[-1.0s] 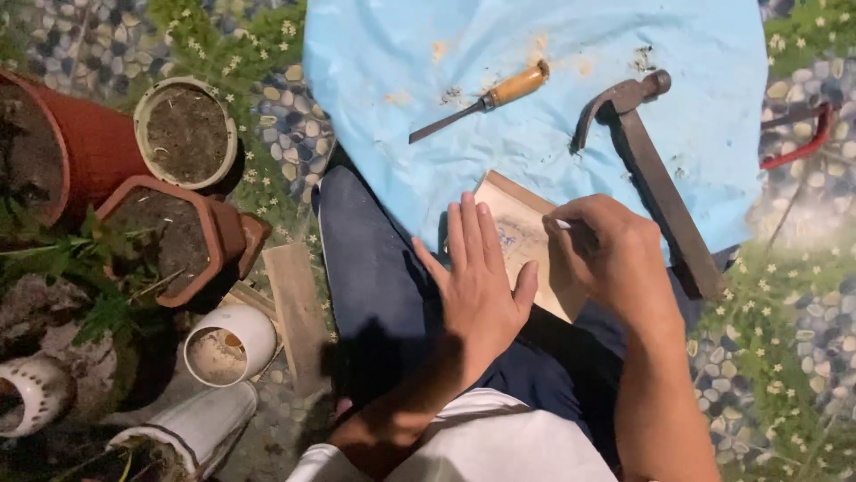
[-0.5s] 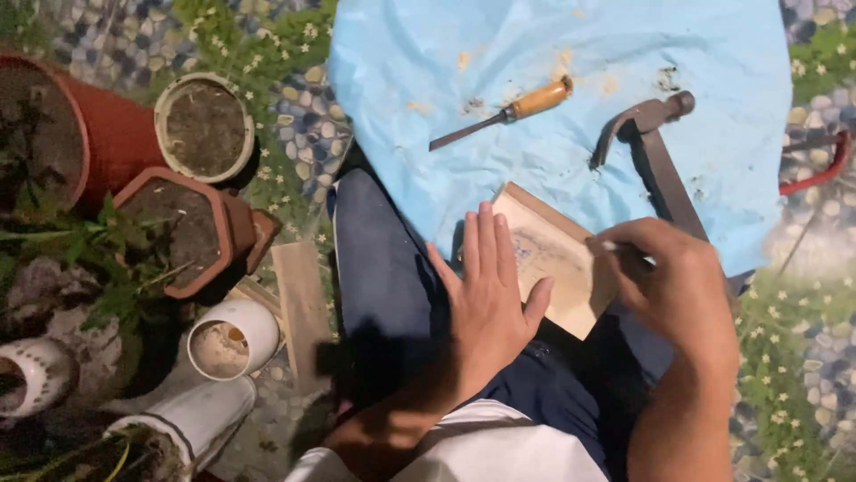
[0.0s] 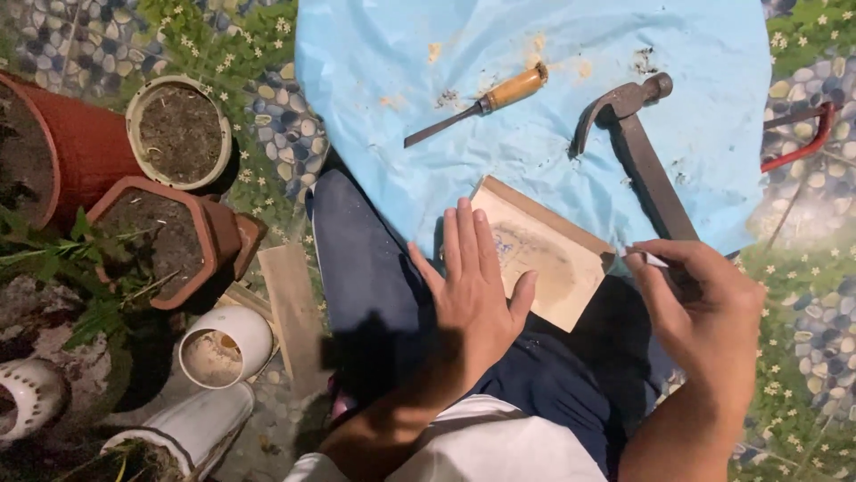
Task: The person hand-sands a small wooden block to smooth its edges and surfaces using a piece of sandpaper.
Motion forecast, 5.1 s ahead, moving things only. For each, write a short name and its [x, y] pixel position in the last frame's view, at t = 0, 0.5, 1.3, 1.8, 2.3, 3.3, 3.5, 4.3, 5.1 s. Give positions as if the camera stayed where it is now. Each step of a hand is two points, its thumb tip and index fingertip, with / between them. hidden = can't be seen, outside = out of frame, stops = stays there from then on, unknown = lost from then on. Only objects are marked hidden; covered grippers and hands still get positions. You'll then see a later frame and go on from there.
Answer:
small folded piece of sandpaper: [662, 266] [624, 271] [590, 252] [575, 256] [584, 252] [558, 236] [552, 236] [566, 237] [577, 232]
right hand: [640, 258]/[640, 251] [604, 266]/[602, 260] [574, 243]/[569, 237] [574, 257]/[559, 241] [565, 249]/[560, 240] [538, 236]/[537, 227] [535, 234]/[531, 227] [545, 238]/[546, 228] [559, 230]/[552, 223]

